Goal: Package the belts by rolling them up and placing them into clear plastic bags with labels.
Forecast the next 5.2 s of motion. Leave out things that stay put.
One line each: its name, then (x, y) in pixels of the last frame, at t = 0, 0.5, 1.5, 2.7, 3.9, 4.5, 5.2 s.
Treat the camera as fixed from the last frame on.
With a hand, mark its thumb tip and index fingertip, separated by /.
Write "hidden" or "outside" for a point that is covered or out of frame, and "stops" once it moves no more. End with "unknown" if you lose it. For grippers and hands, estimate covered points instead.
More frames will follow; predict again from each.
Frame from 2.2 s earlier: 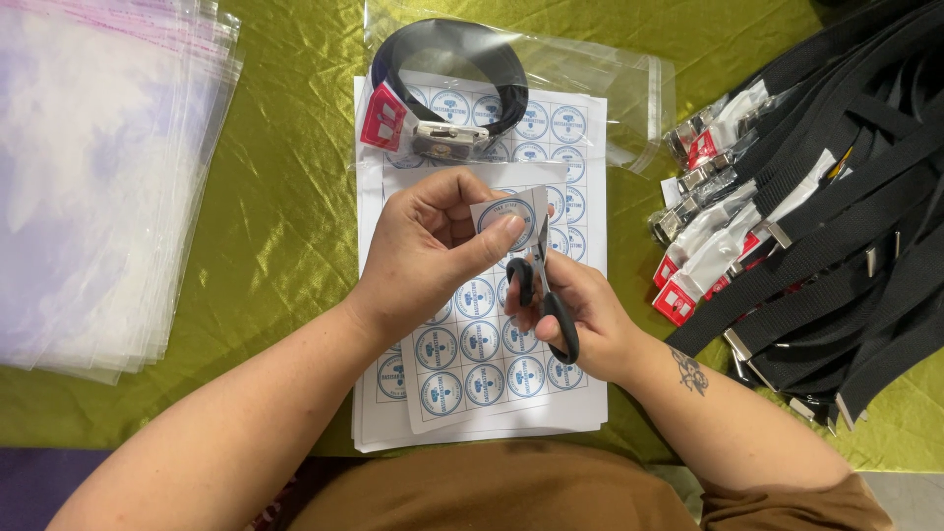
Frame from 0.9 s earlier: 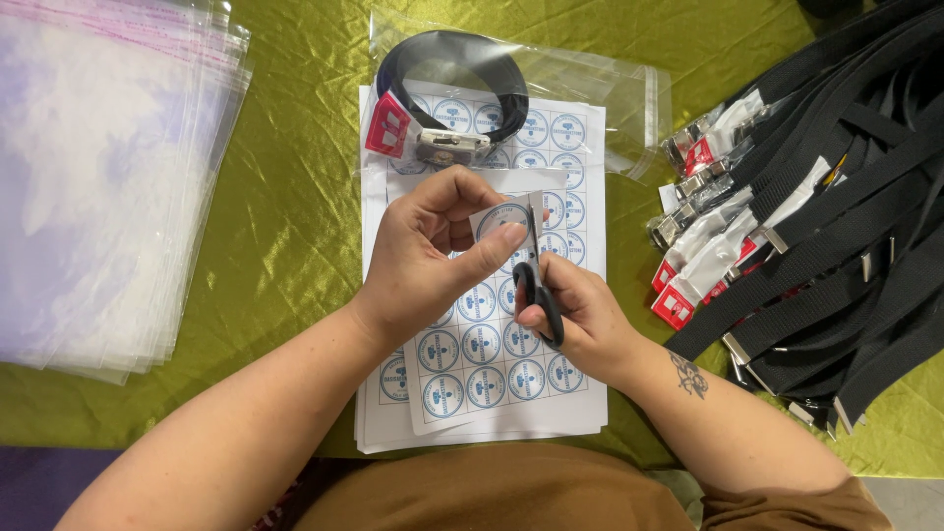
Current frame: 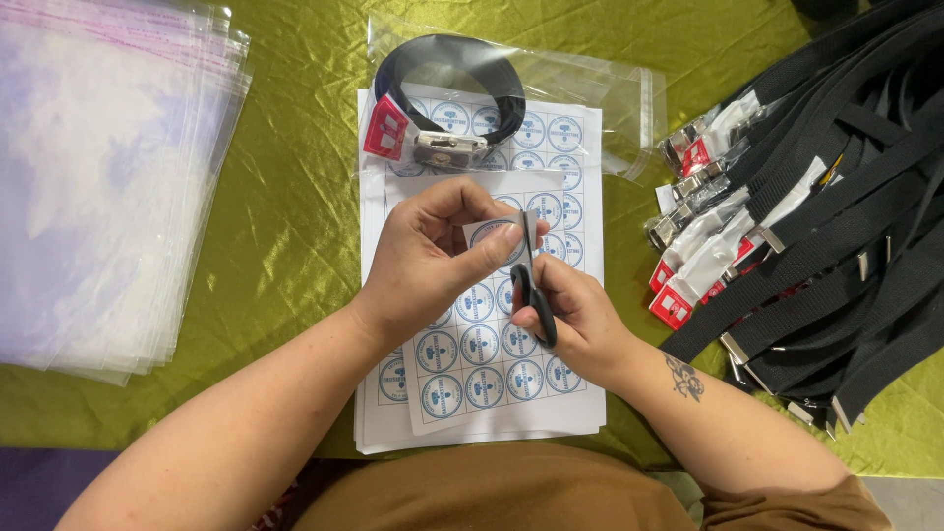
black-handled scissors: (529, 288) (543, 256) (521, 275) stops
small blue logo label: (494, 239) (460, 179) (518, 217) (579, 240) (552, 142) (535, 124) (514, 154)
thin white paper scrap: (533, 227) (589, 212) (673, 189) hidden (658, 252) stops
coiled black belt with red tag: (447, 100) (447, 100) (447, 100) (447, 100) (481, 99) (490, 99) (488, 103)
clear plastic bag: (513, 103) (513, 103) (513, 103) (513, 103) (537, 109) (552, 106) (547, 114)
left hand: (522, 233)/(508, 234) (478, 173)/(457, 169) (527, 205)/(548, 183) (556, 216)/(557, 211) (465, 178)/(458, 66) (469, 182)/(464, 75) (467, 185)/(465, 80)
right hand: (517, 313)/(520, 304) (527, 286)/(552, 271) (687, 201)/(688, 210) (592, 248)/(599, 249) (574, 155)/(569, 148) (548, 142)/(551, 129) (531, 160)/(528, 142)

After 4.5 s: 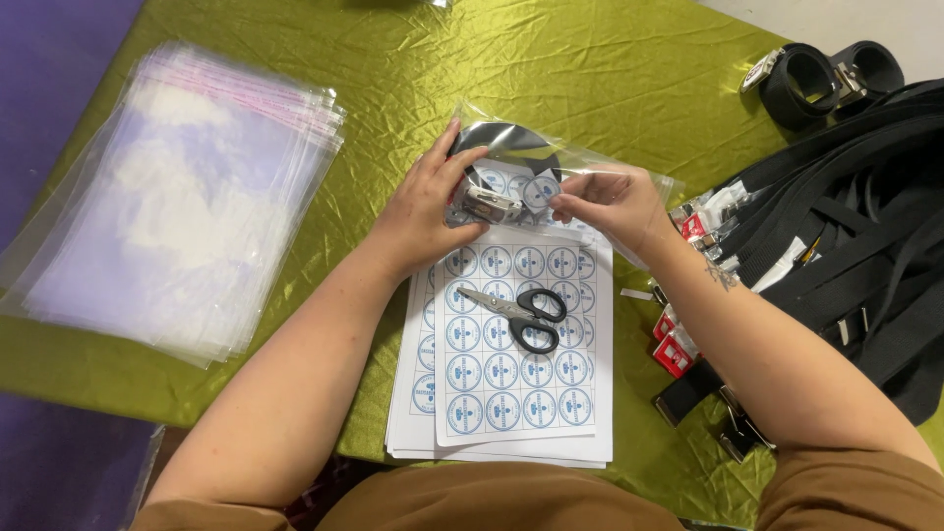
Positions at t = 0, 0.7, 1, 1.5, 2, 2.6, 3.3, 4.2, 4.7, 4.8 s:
small blue logo label: (540, 192) (522, 213) (517, 189) (502, 206) (501, 212) (501, 207) hidden hidden hidden hidden
coiled black belt with red tag: (506, 171) (505, 174) (502, 161) (494, 161) (494, 163) (495, 160) (506, 174) (529, 231) (521, 218) (521, 221)
clear plastic bag: (555, 180) (550, 186) (551, 172) (541, 174) (541, 177) (545, 169) (548, 140) (566, 170) (561, 163) (559, 162)
left hand: (484, 233)/(488, 152) (483, 236)/(488, 156) (476, 217)/(475, 137) (476, 226)/(473, 139) (478, 227)/(474, 140) (475, 216)/(474, 142) (472, 158)/(443, 147) (477, 155)/(481, 162) (469, 153)/(468, 149) (470, 156)/(467, 153)
right hand: (550, 206)/(553, 196) (535, 219)/(534, 204) (536, 200)/(530, 179) (525, 206)/(519, 192) (525, 206)/(522, 193) (561, 187)/(558, 180) (593, 150)/(591, 155) (666, 175)/(654, 179) (620, 196)/(629, 189) (621, 196)/(634, 186)

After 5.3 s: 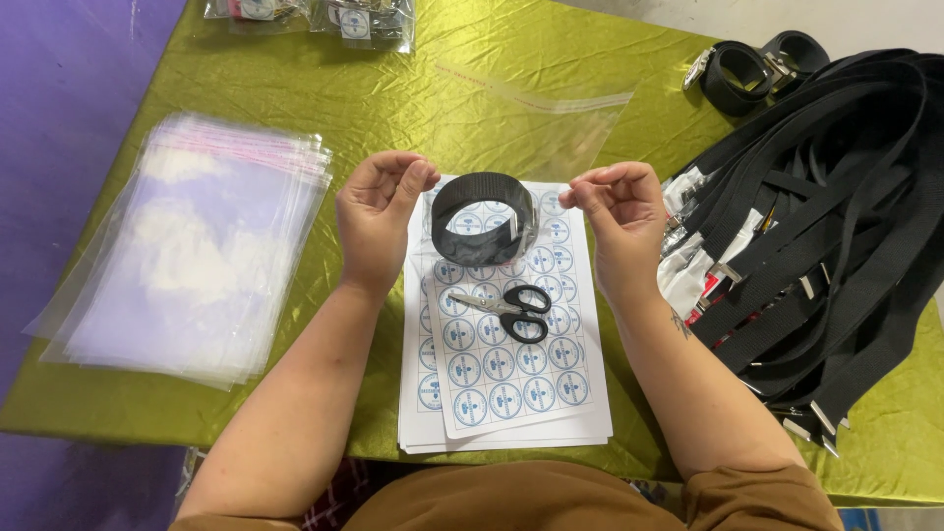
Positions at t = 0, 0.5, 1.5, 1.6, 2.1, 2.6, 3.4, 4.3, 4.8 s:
coiled black belt with red tag: (482, 218) (479, 220) (476, 220) (475, 219) (473, 220) (494, 214) (488, 198) (496, 187) (515, 30)
clear plastic bag: (507, 170) (507, 165) (496, 164) (496, 165) (486, 221) (502, 211) (487, 208) (493, 197) (515, 38)
left hand: (424, 166)/(422, 162) (418, 161)/(400, 140) (412, 159)/(422, 149) (410, 159)/(420, 143) (406, 162)/(415, 164) (450, 199)/(457, 165) (423, 172)/(479, 176) (458, 180)/(462, 179) (479, 191)/(467, 166)
right hand: (577, 184)/(598, 179) (577, 184)/(595, 185) (576, 185)/(573, 167) (576, 185)/(570, 170) (573, 196)/(569, 192) (588, 179)/(584, 180) (542, 202)/(535, 207) (527, 205)/(530, 197) (540, 45)/(567, 42)

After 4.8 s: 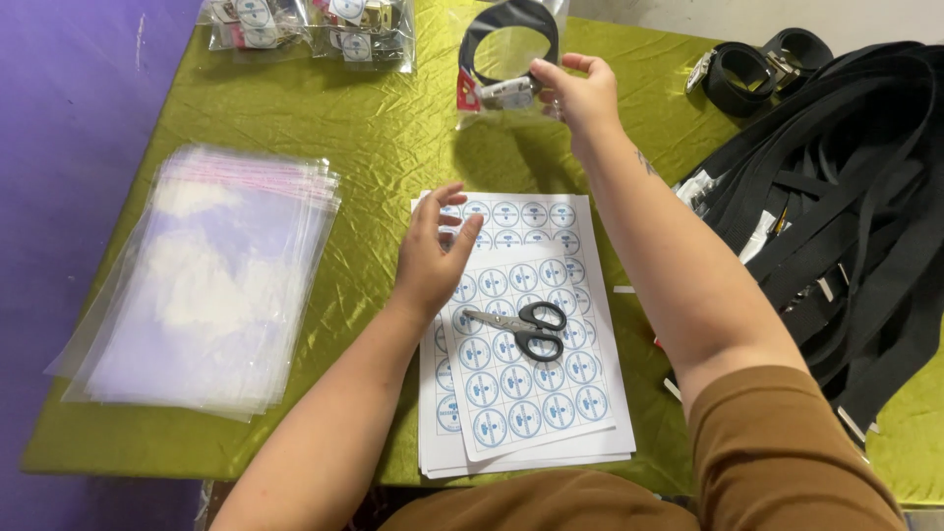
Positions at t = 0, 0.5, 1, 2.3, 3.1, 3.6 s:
small blue logo label: (515, 97) (472, 57) (463, 51) (447, 64) stops
coiled black belt with red tag: (507, 55) (463, 25) (453, 22) (433, 57) stops
clear plastic bag: (507, 62) (465, 30) (455, 27) (436, 61) stops
black belt with silver buckle: hidden hidden hidden hidden (758, 230) (673, 209)
left hand: (477, 218)/(465, 191) (488, 219)/(477, 190) (489, 223)/(480, 195) (462, 226)/(451, 197) (464, 235)/(464, 218) (479, 242)/(476, 222)
right hand: (533, 67)/(560, 61) (487, 26)/(501, 36) (493, 21)/(497, 34) (498, 230)/(503, 181) (767, 246)/(768, 242) (646, 205)/(659, 203)

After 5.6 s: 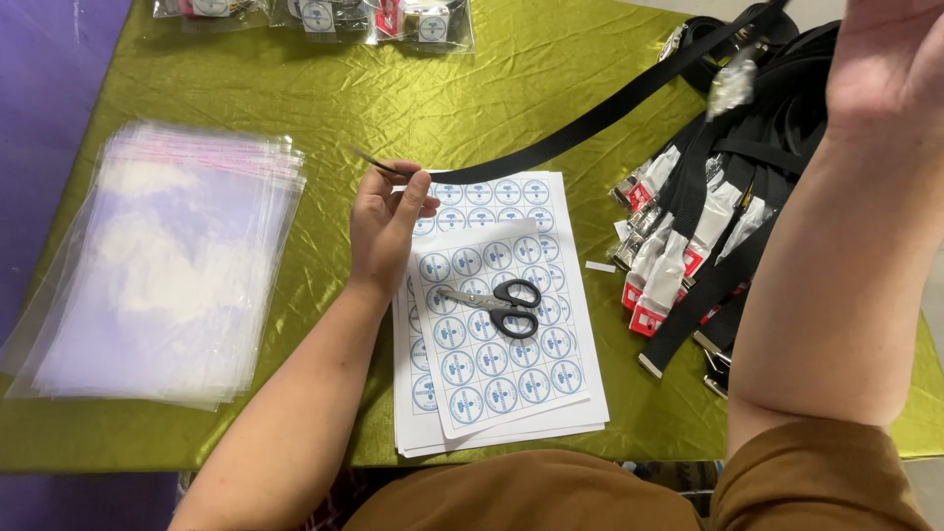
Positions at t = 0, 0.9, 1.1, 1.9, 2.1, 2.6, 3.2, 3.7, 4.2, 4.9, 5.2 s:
black belt with silver buckle: (634, 94) (643, 125) (630, 159) (636, 176) (639, 171) (638, 174) (651, 185) (636, 216) (627, 216) (660, 174) (700, 185)
left hand: (423, 173)/(420, 172) (390, 178)/(396, 156) (392, 179)/(393, 153) (432, 203)/(394, 160) (428, 220)/(421, 170) (437, 232)/(428, 207) (430, 207)/(416, 189) (404, 181)/(410, 181) (283, 153)/(292, 156) (385, 183)/(383, 171) (372, 177)/(371, 164)
right hand: outside (641, 128)/(625, 114) (616, 143)/(623, 109) (502, 223)/(480, 192) (499, 221)/(474, 191) (492, 223)/(471, 186) (494, 203)/(501, 199) (475, 234)/(479, 227) (603, 235)/(601, 220) (682, 135)/(679, 145) (734, 87)/(729, 101)

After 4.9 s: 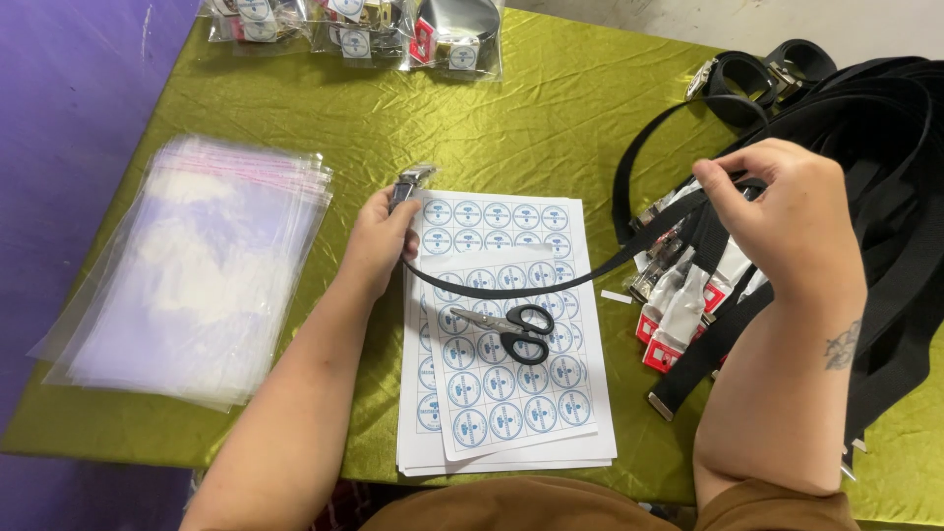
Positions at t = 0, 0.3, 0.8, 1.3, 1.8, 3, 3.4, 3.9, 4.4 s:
black belt with silver buckle: (686, 207) (725, 220) (645, 236) (660, 257) (620, 225) (543, 246) (527, 241) (507, 239) (519, 230)
left hand: (417, 202)/(416, 190) (405, 195)/(405, 183) (415, 201)/(405, 194) (424, 208)/(416, 196) (427, 209)/(409, 172) (438, 232)/(438, 198) (436, 235)/(431, 184) (437, 234)/(428, 183) (448, 231)/(437, 178)
right hand: (709, 170)/(706, 180) (760, 127)/(755, 140) (637, 205)/(639, 196) (520, 220)/(524, 179) (528, 224)/(509, 203) (540, 240)/(537, 245) (535, 251)/(516, 228) (538, 249)/(531, 264) (507, 253)/(506, 242)

